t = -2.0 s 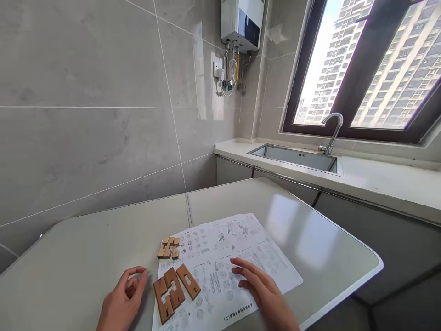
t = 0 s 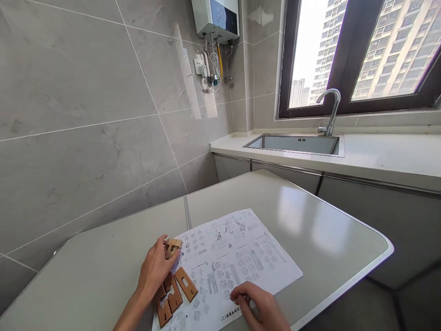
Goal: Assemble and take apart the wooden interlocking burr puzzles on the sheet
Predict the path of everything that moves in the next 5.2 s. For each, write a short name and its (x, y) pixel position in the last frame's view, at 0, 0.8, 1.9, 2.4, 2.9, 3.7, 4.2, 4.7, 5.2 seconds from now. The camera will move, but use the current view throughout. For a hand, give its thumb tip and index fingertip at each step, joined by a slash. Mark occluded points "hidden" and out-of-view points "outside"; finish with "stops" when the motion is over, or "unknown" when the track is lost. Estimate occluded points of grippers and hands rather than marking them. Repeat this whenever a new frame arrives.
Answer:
small pale notched wooden bar: (167, 247) (222, 268) (219, 292) (218, 293) (223, 292) (216, 272) (221, 277) (225, 281) (227, 285)
small pale notched wooden bar: (177, 246) (232, 278) (242, 297) (248, 282) (246, 278) (245, 273) (233, 270) (224, 280) (225, 281)
small C-notched wooden bar: (172, 247) (227, 272) (231, 297) stops
left hand: (176, 247)/(167, 236) (231, 286)/(226, 255) (224, 313)/(223, 273) (222, 316)/(216, 273) (224, 312)/(222, 272) (222, 286)/(212, 256) (225, 296)/(218, 261) (226, 303)/(222, 264) (227, 306)/(225, 267)
right hand: (238, 293)/(232, 303) (239, 294)/(235, 304) (245, 314)/(243, 300) (245, 294)/(248, 288) (242, 289)/(246, 285) (246, 285)/(247, 277) (241, 269)/(236, 271) (230, 280)/(227, 273) (231, 280)/(228, 272)

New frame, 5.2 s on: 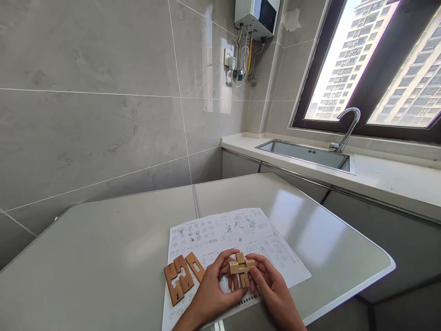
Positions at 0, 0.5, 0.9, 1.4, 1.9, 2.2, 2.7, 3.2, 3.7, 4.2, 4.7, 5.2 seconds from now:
small pale notched wooden bar: (243, 270) (244, 274) (245, 276) (242, 270) (231, 257) (231, 257) (231, 257) (230, 257) (240, 269) (250, 286) (242, 275) (240, 271)
small pale notched wooden bar: (242, 267) (242, 265) (243, 265) (241, 261) (228, 249) (228, 249) (228, 250) (228, 250) (238, 259) (247, 274) (234, 270) (233, 269)
small C-notched wooden bar: (235, 283) (235, 283) (235, 283) (235, 283) (235, 283) (235, 283) (235, 283) (243, 279) (255, 270) (264, 270) (246, 267) (245, 266)
left hand: (244, 289)/(242, 253) (243, 295)/(245, 257) (244, 295)/(245, 257) (245, 292)/(242, 253) (238, 273)/(228, 242) (238, 274)/(228, 241) (238, 272)/(228, 241) (238, 273)/(228, 242) (245, 290)/(238, 252) (254, 312)/(251, 265) (252, 296)/(243, 255) (248, 293)/(239, 252)
right hand: (252, 266)/(244, 259) (252, 266)/(245, 260) (252, 265)/(245, 261) (253, 263)/(246, 254) (253, 262)/(247, 255) (251, 265)/(245, 259) (241, 298)/(237, 271) (243, 289)/(243, 284) (257, 264)/(255, 266) (255, 281)/(256, 269) (249, 265)/(250, 277) (246, 258)/(254, 282)

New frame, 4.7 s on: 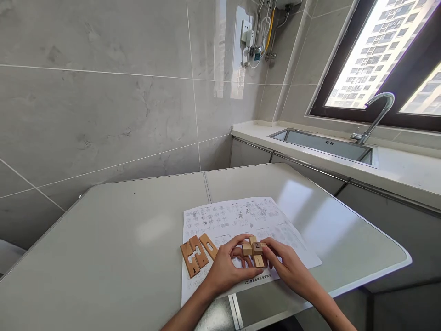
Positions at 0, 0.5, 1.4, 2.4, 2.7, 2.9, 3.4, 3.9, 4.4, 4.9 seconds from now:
small pale notched wooden bar: (256, 254) (255, 251) (270, 202) (267, 202) stops
small pale notched wooden bar: (248, 249) (249, 249) (269, 203) stops
small C-notched wooden bar: (258, 248) (257, 246) (271, 204) (267, 204) stops
flat brown notched wooden plank: (189, 259) (189, 259) (189, 259) (185, 251) (191, 254) (192, 255) hidden hidden hidden (234, 260)
flat brown notched wooden plank: (199, 251) (199, 251) (199, 251) (200, 251) (200, 251) (201, 252) (202, 256) (206, 254) (246, 259) (249, 257)
flat wooden plank with oval slot: (209, 246) (209, 246) (209, 246) (215, 252) (210, 246) (210, 246) (209, 247) (213, 247) (252, 256) (258, 256)
left hand: (264, 273)/(254, 238) (260, 271)/(251, 235) (256, 267)/(259, 262) (226, 256)/(226, 242) (210, 256)/(197, 230) (212, 256)/(199, 231) (212, 256)/(203, 233) (215, 257)/(207, 232) (256, 277)/(254, 238) (252, 287)/(248, 236)
right hand: (262, 246)/(261, 257) (259, 239)/(265, 261) (274, 201)/(278, 210) (264, 255)/(270, 272) stops

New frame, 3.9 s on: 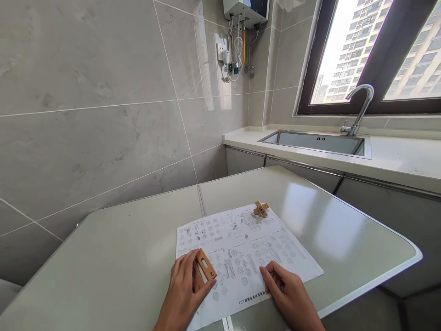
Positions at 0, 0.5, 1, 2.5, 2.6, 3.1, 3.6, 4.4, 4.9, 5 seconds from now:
flat brown notched wooden plank: hidden hidden (229, 278) (227, 277) (227, 277) (217, 271) (213, 257) (227, 264) stops
flat brown notched wooden plank: (198, 275) (237, 277) (238, 274) (227, 286) stops
flat wooden plank with oval slot: (206, 266) (246, 272) (251, 271) (250, 273) (250, 273) (250, 272) (249, 260) (238, 253) stops
left hand: (209, 277)/(200, 250) (252, 296)/(246, 252) (247, 308)/(240, 250) (233, 306)/(230, 254) (230, 303)/(230, 254) (211, 280)/(220, 250) (211, 263)/(210, 268) (223, 268)/(228, 280) stops
right hand: (260, 269)/(268, 288) (260, 268)/(267, 286) (260, 268)/(267, 287) (256, 269)/(265, 287) (254, 270)/(262, 286) (250, 278)/(255, 275) (248, 264)/(260, 278) (242, 265)/(236, 258) (243, 269)/(234, 250) (242, 270)/(233, 249)

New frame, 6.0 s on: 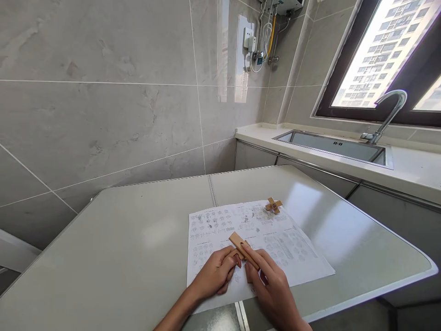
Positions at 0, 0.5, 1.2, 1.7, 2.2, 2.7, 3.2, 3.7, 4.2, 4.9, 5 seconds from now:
flat brown notched wooden plank: (234, 254) (242, 255) (241, 255) (240, 254) (242, 253) (242, 254) (242, 255) (242, 256) (244, 252) stops
flat wooden plank with oval slot: (244, 249) (253, 245) (249, 247) (248, 247) (249, 246) (249, 248) (248, 250) (242, 253) stops
right hand: (252, 265)/(240, 245) (261, 255)/(251, 241) (254, 260)/(246, 241) (253, 261)/(244, 242) (255, 261)/(247, 239) (255, 262)/(245, 241) (255, 266)/(245, 242) (252, 268)/(240, 244) stops

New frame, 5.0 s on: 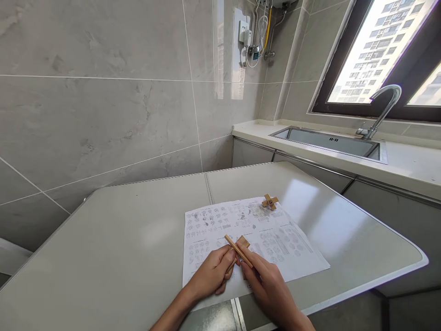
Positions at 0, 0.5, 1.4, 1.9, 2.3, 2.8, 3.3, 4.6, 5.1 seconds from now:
flat brown notched wooden plank: (238, 249) (223, 238) (221, 236) (220, 237) (221, 238) (221, 238) (221, 243) (228, 241) (228, 237)
flat brown notched wooden plank: hidden (246, 260) (244, 251) (257, 238) (257, 237) (236, 238) (226, 231) (230, 233) (231, 232)
flat wooden plank with oval slot: (238, 251) (224, 235) (221, 232) (221, 231) (221, 232) (221, 232) (218, 234) (229, 235) (230, 234)
left hand: (237, 247)/(237, 265) (223, 235)/(227, 248) (220, 234)/(226, 245) (219, 234)/(228, 243) (221, 237)/(232, 240) (220, 237)/(223, 228) (219, 239)/(225, 233) (226, 245)/(230, 227) (224, 243)/(228, 243)
right hand: (245, 264)/(235, 244) (244, 260)/(243, 245) (242, 250)/(244, 258) (257, 231)/(256, 246) (255, 231)/(253, 240) (250, 222)/(240, 237) (236, 229)/(233, 231) (239, 235)/(234, 238) (239, 236)/(236, 239)

